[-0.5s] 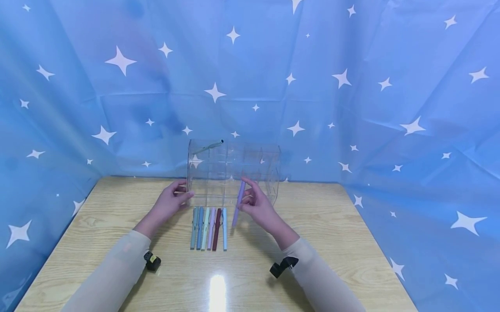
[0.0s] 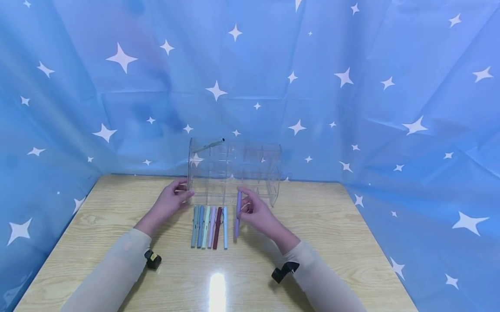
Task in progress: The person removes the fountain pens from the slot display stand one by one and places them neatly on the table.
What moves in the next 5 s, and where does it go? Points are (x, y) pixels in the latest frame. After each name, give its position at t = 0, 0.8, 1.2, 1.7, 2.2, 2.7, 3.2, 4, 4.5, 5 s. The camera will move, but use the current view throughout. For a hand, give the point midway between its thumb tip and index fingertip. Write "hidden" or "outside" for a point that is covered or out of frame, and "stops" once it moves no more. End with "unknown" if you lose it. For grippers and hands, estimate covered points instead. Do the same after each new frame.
purple fountain pen: (237, 216) (234, 227) stops
right hand: (243, 202) (238, 215) (236, 215) (236, 215) (237, 215) (241, 209) (239, 181) (228, 143) (218, 141) (211, 144)

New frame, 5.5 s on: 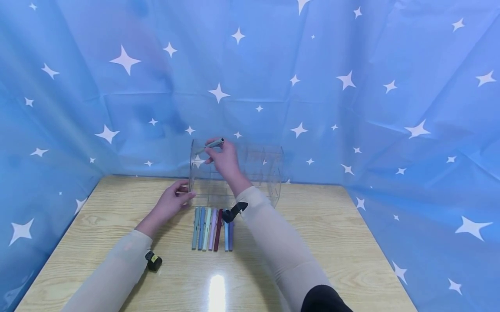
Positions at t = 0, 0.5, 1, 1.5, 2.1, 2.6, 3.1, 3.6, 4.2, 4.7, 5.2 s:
pale green fountain pen: (209, 146) (220, 142) (232, 145) (236, 162) (237, 178) (238, 186) (237, 195) (234, 200) (236, 204) (240, 209) (240, 216)
right hand: (212, 145) (221, 141) (234, 143) (237, 160) (242, 176) (242, 180) (241, 190) (244, 186) (243, 192) (247, 198) (247, 205)

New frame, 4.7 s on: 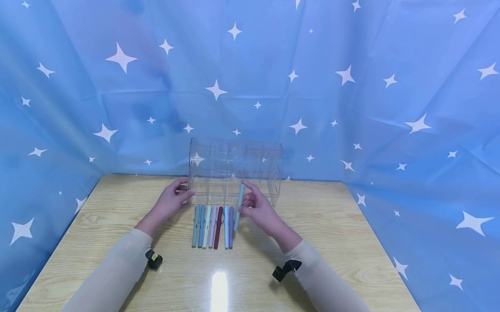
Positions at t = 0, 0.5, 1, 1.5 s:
pale green fountain pen: (239, 206) (240, 214) (238, 223) (238, 226)
right hand: (246, 195) (247, 203) (245, 211) (243, 215)

